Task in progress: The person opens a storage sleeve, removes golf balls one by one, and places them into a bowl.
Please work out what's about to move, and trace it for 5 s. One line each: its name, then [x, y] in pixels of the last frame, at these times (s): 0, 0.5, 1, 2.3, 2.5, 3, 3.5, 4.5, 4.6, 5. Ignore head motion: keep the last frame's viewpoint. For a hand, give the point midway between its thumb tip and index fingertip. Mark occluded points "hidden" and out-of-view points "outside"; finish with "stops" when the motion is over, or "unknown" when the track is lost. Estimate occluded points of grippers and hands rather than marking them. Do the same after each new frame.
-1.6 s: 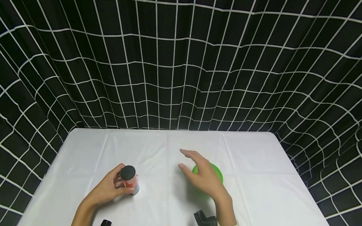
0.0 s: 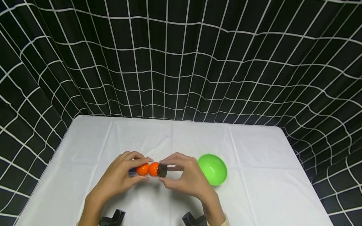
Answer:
clear plastic sleeve: [145, 169] [144, 167] [143, 169] [132, 162] [130, 162] [130, 162] [131, 162] [137, 161] stops
black sleeve cap: [162, 170] [161, 167] [159, 170] [164, 164] [165, 166] [169, 167] stops
orange golf ball: [154, 169] [152, 166] [151, 168] [140, 159] [139, 159] [139, 159] [140, 159] [147, 161] stops
orange golf ball: [143, 169] [141, 167] [140, 168] [128, 163] [127, 162] [127, 162] [127, 162] [133, 162] stops
blue golf ball: [133, 170] [132, 168] [130, 170] [117, 166] [116, 166] [117, 166] [117, 166] [122, 157] stops
left hand: [161, 165] [160, 162] [158, 163] [147, 158] [146, 158] [146, 158] [146, 157] [152, 157] stops
right hand: [169, 167] [168, 164] [167, 166] [172, 160] [173, 162] [176, 161] [177, 163] [168, 156] stops

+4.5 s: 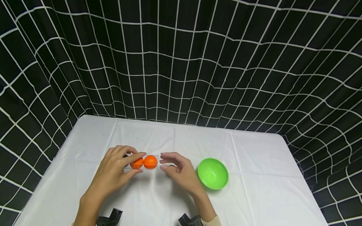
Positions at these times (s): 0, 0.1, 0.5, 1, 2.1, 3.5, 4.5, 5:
clear plastic sleeve: [141, 162] [141, 162] [142, 161] [142, 161] [142, 162] [142, 162] [144, 165] [148, 167]
orange golf ball: [150, 162] [150, 162] [153, 162] [162, 161] [201, 161] [209, 170] stops
orange golf ball: [137, 163] [137, 163] [139, 161] [146, 161] [139, 162] [138, 163] [140, 165] [144, 167]
blue golf ball: [126, 157] [126, 157] [128, 157] [133, 161] [129, 165] [128, 167] [132, 163] [133, 161]
right hand: [171, 157] [171, 158] [170, 158] [172, 156] [206, 158] [217, 159] [192, 161] [179, 162]

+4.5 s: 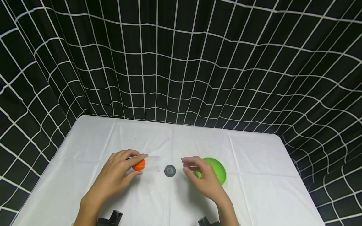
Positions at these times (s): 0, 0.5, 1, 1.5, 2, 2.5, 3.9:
orange golf ball: [139, 164] [142, 166] [142, 166] [156, 166] [167, 167] [180, 161] [207, 170]
blue golf ball: [130, 163] [132, 161] [132, 160] [143, 164] [151, 165] [134, 168] [133, 167]
right hand: [190, 160] [177, 161] [175, 163] [173, 162] [177, 161] [189, 157] [210, 166]

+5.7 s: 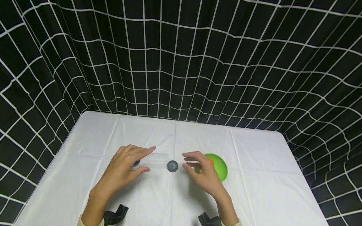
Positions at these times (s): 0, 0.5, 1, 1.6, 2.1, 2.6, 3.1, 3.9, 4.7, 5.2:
blue golf ball: [137, 163] [139, 161] [142, 159] [166, 162] [174, 160] [192, 155] [205, 155] [207, 162] [204, 168] [204, 168]
right hand: [190, 157] [183, 157] [180, 159] [178, 158] [183, 156] [200, 152] [210, 152] [211, 158] [214, 156] [223, 153]

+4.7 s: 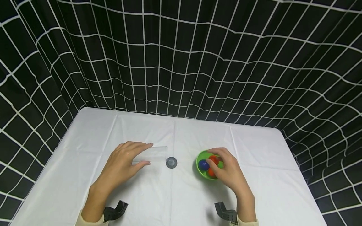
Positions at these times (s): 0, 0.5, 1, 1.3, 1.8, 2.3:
right hand: [213, 153] [222, 150] stops

